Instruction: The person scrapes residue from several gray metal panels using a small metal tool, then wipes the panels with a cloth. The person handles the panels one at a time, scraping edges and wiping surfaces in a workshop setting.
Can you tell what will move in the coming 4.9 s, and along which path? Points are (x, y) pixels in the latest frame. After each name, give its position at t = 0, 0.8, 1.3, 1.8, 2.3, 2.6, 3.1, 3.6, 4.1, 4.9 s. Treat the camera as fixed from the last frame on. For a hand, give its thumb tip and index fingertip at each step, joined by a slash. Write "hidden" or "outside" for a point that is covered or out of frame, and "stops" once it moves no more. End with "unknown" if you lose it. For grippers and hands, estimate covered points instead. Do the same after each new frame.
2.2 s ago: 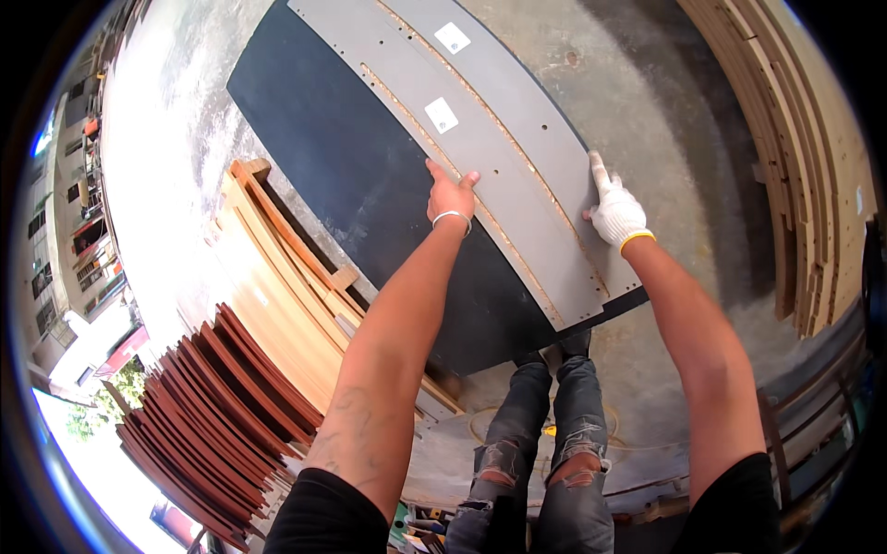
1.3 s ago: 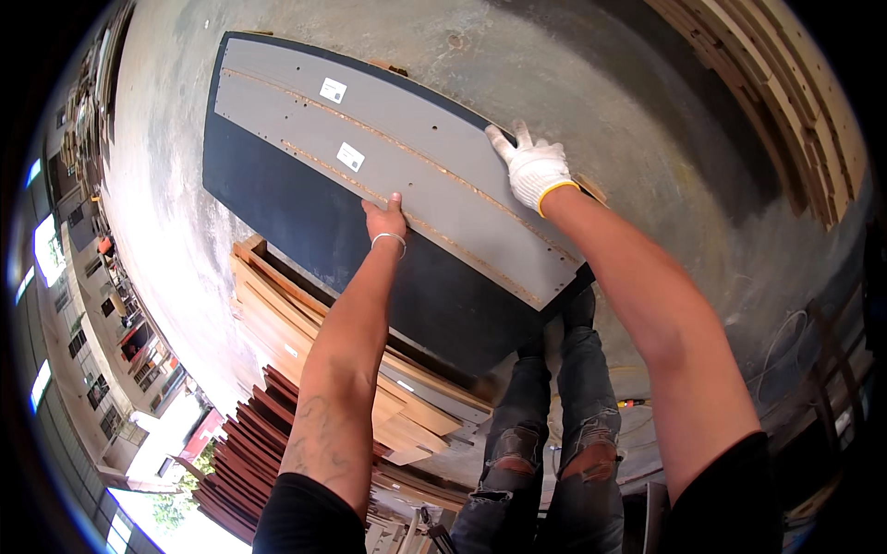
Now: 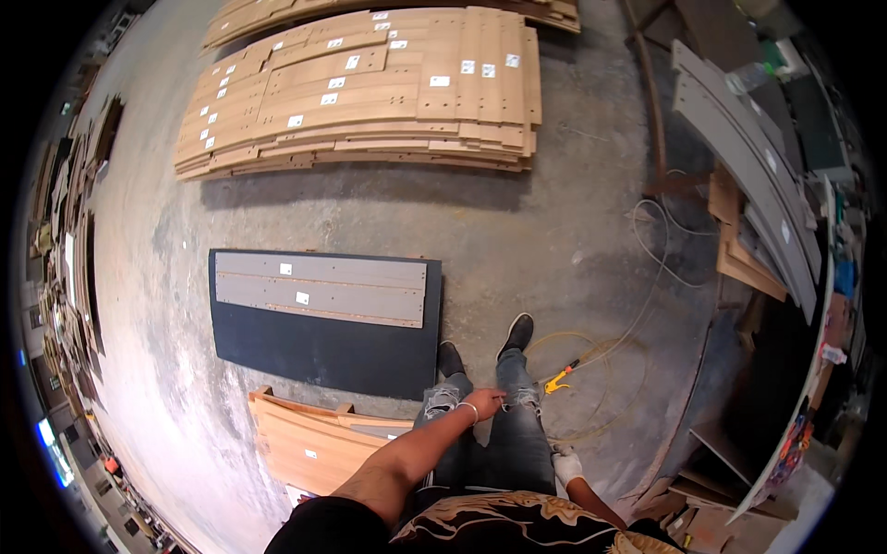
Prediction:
small metal scraper blade: hidden hidden hidden (789, 181) (789, 181) (789, 181) (789, 181) (783, 174) (778, 169) (789, 328)
left hand: (495, 399)/(498, 394) (669, 295)/(682, 277) (761, 218)/(771, 209) (770, 235)/(776, 218) (776, 251)/(781, 235) (777, 257)/(783, 238) (776, 247)/(779, 225) (776, 245)/(780, 223) (780, 261)/(781, 235) (742, 256)/(754, 230)
right hand: (556, 452)/(555, 445) (663, 394)/(660, 385) (776, 314)/(777, 296) (778, 304)/(775, 296) (809, 298)/(812, 279) (808, 277)/(810, 264) (807, 235)/(808, 221) (771, 179)/(772, 180) (773, 176)/(771, 175) (787, 332)/(783, 327)

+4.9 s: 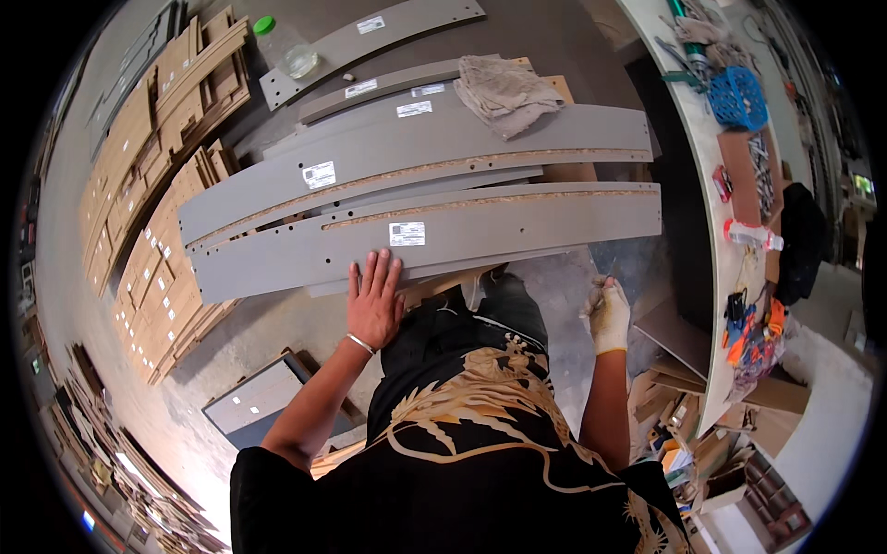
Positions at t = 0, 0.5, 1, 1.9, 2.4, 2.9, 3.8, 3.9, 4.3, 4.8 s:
small metal scraper blade: (599, 284) (660, 244) (649, 220) (535, 246) (644, 177) (638, 178) (641, 177) (642, 177) (642, 178) (642, 196)
left hand: (398, 295)/(394, 257) (467, 305)/(494, 282) (343, 249)/(321, 208) (402, 224)/(387, 192) (436, 196)/(409, 173) unknown
right hand: (606, 283)/(598, 276) (656, 248)/(651, 247) (650, 225)/(649, 226) (547, 254)/(549, 251) (651, 175)/(648, 176) (646, 176)/(642, 175) (648, 177)/(647, 177) (648, 177)/(647, 177) (647, 181)/(650, 182) (646, 194)/(649, 194)

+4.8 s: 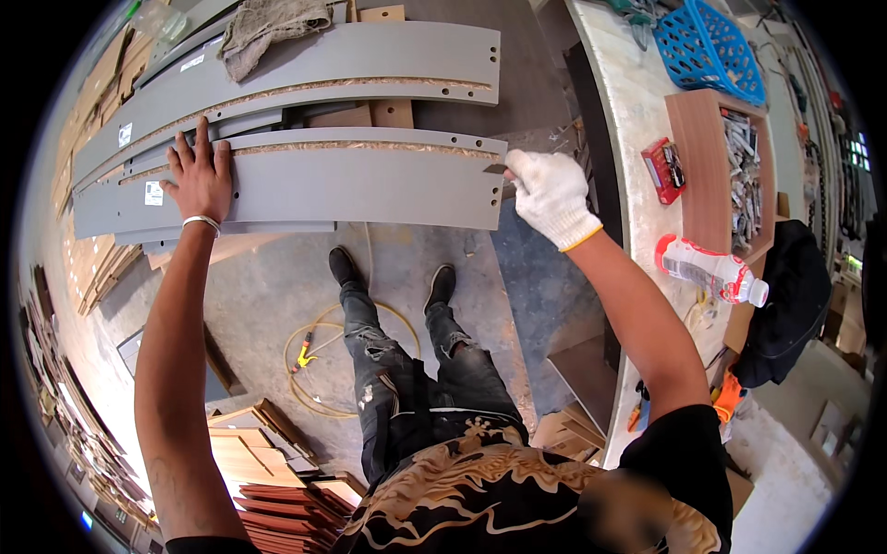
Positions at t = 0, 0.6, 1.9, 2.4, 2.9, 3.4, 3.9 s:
small metal scraper blade: (496, 169) (494, 189) (512, 144) (490, 217) (521, 125) (498, 43) (503, 46)
right hand: (515, 171)/(518, 172) (511, 197)/(512, 195) (524, 146)/(525, 144) (506, 225)/(511, 225) (533, 133)/(533, 132) (512, 40)/(509, 39) (518, 54)/(516, 54)

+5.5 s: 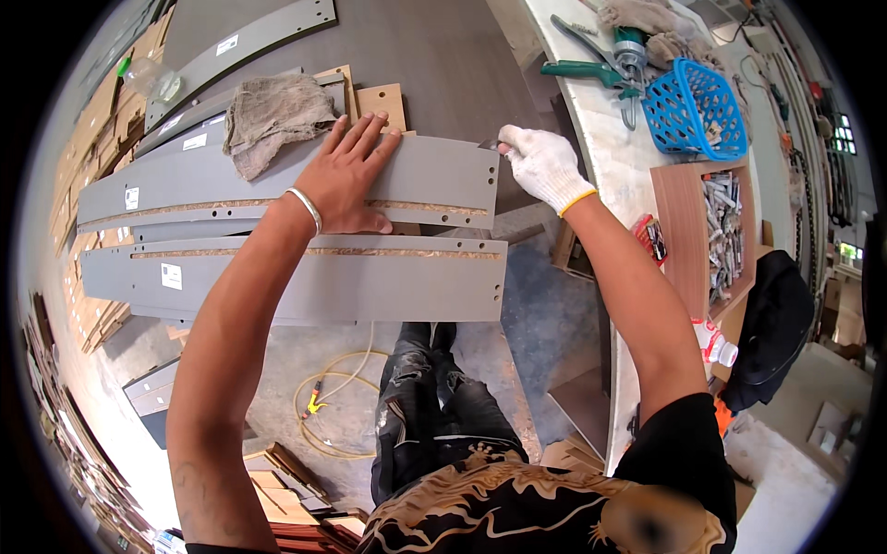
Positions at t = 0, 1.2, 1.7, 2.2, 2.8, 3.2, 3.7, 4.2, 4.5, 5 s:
small metal scraper blade: (489, 144) (490, 138) (491, 178) (491, 175) (520, 227) (506, 271) (496, 283) (483, 306) (409, 299) (395, 294)
left hand: (381, 222)/(398, 130) (384, 208)/(405, 128) (383, 206)/(405, 131) (382, 204)/(406, 130) (388, 198)/(402, 145) (242, 249)/(230, 216) (238, 242)/(222, 220) (257, 252)/(241, 223) (259, 251)/(243, 221) (174, 267)/(185, 239)
right hand: (508, 147)/(506, 145) (511, 141)/(509, 142) (509, 181)/(507, 180) (503, 181)/(511, 183) (523, 239)/(526, 237) (512, 277)/(518, 275) (492, 304)/(502, 304) (477, 314)/(488, 316) (406, 314)/(416, 315) (390, 306)/(402, 309)

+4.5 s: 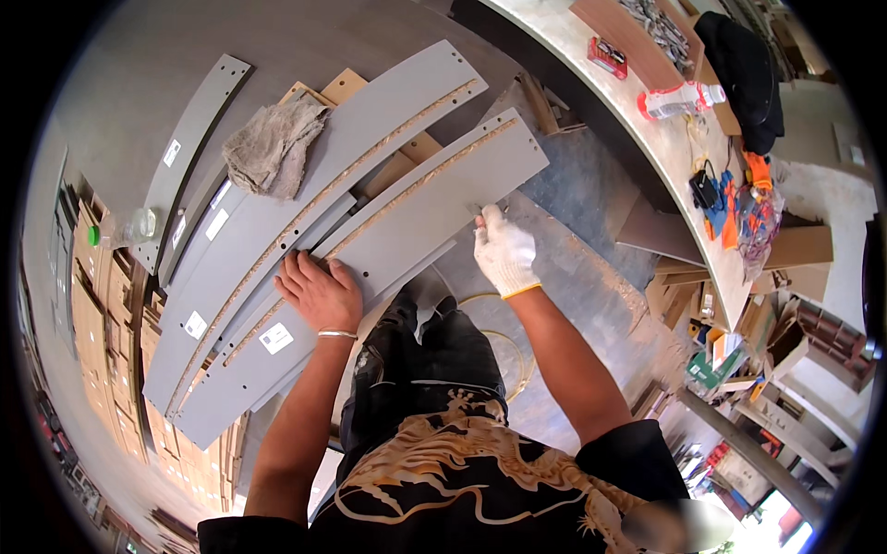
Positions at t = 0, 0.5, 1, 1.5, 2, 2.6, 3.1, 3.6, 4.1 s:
small metal scraper blade: (475, 209) (463, 212) (381, 270) (318, 322) (289, 357) (241, 399) (209, 428) (271, 437) (332, 441)
left hand: (334, 260)/(303, 249) (265, 338)/(262, 304) (270, 325)/(268, 295) (277, 320)/(286, 297) (291, 316)/(301, 290) (288, 320)/(295, 287) (285, 320)/(294, 287) (287, 316)/(294, 283) (223, 420)/(217, 406)
right hand: (481, 221)/(489, 218) (466, 223)/(476, 220) (385, 286)/(394, 280) (324, 337)/(335, 332) (293, 373)/(301, 369) (249, 414)/(252, 413) (222, 440)/(222, 440) (239, 449)/(242, 446) (328, 441)/(325, 438)

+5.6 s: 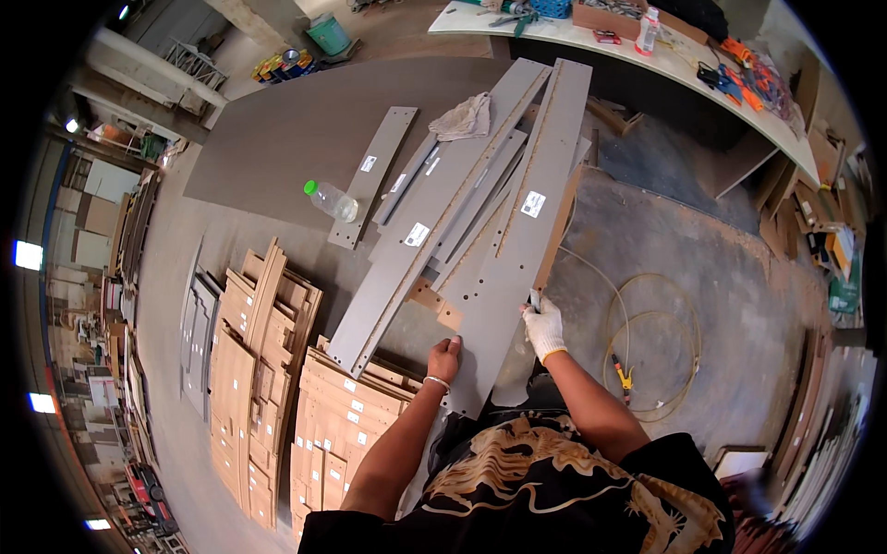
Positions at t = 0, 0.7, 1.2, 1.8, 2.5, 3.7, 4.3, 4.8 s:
small metal scraper blade: (535, 298) (507, 424) (490, 415) (491, 410) (483, 407) (461, 401) (432, 383) (419, 381)
left hand: (458, 334)/(457, 348) (544, 290)/(566, 277) (541, 255)/(552, 226) (536, 216)/(525, 187) (535, 219)/(535, 189) (536, 220)/(542, 191) stops
right hand: (527, 307)/(526, 302) (510, 434)/(507, 427) (487, 426)/(492, 424) (487, 426)/(492, 423) (478, 420)/(484, 419) (447, 413)/(458, 414) (420, 401)/(430, 398) (409, 395)/(419, 396)

